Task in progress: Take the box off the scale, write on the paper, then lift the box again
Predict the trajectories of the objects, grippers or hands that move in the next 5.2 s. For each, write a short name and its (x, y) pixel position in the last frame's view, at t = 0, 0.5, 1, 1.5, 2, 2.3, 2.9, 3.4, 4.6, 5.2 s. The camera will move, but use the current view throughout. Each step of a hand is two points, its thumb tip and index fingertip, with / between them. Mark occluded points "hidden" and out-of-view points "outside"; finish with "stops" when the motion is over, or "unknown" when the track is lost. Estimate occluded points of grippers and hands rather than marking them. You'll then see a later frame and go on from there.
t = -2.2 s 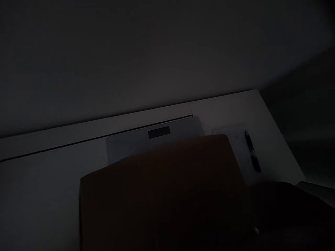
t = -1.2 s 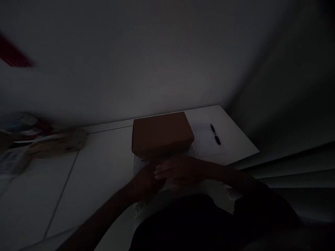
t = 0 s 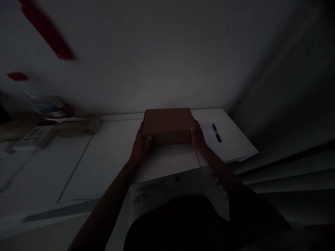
brown cardboard box: (168, 126) (164, 126) (94, 133) (84, 148) (141, 139) stops
black pen: (217, 132) (217, 132) (217, 132) (217, 132) (217, 132) (217, 132) (217, 132) (221, 131) (230, 123) (229, 123)
left hand: (151, 137)/(143, 122) (145, 135)/(138, 120) (66, 149)/(53, 132) (64, 166)/(45, 156) (54, 167)/(13, 149) (120, 143)/(125, 136) (209, 157)/(214, 153) stops
right hand: (191, 128)/(190, 117) (188, 124)/(185, 114) (123, 126)/(126, 113) (112, 139)/(115, 126) (131, 141)/(131, 127) (175, 125)/(178, 127) (210, 128)/(212, 122) (217, 125)/(216, 121) (217, 122)/(220, 126) (218, 124)/(220, 127)

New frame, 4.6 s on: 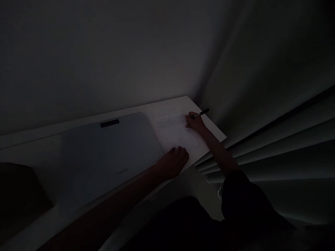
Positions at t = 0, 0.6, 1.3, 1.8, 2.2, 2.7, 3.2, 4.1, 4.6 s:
brown cardboard box: (20, 199) (20, 199) (20, 199) (20, 199) (20, 199) (20, 199) (20, 199) outside outside
black pen: (198, 114) (196, 115) (196, 114) (197, 119) (186, 127) (184, 128) stops
left hand: (182, 162)/(186, 155) (182, 162)/(186, 154) (182, 161)/(186, 154) (182, 161)/(186, 155) (183, 161)/(187, 155) (184, 161)/(187, 155) (65, 223)/(73, 197) outside unknown
right hand: (184, 115)/(188, 119) (185, 116)/(188, 120) (186, 115)/(188, 119) (184, 114)/(189, 118) (185, 118)/(183, 116) (185, 121)/(180, 119) (160, 123)/(158, 121) outside outside

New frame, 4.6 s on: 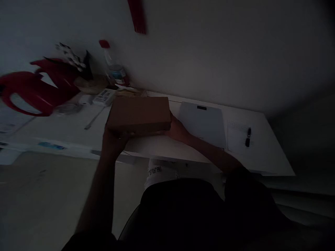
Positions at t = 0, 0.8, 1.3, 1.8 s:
brown cardboard box: (140, 116) (190, 107) (202, 115) (202, 115)
left hand: (134, 134)/(118, 120) (180, 125)/(169, 108) (194, 130)/(181, 115) (193, 131)/(182, 116)
right hand: (157, 133)/(161, 108) (206, 129)/(216, 105) (218, 135)/(227, 114) (218, 136)/(225, 115)

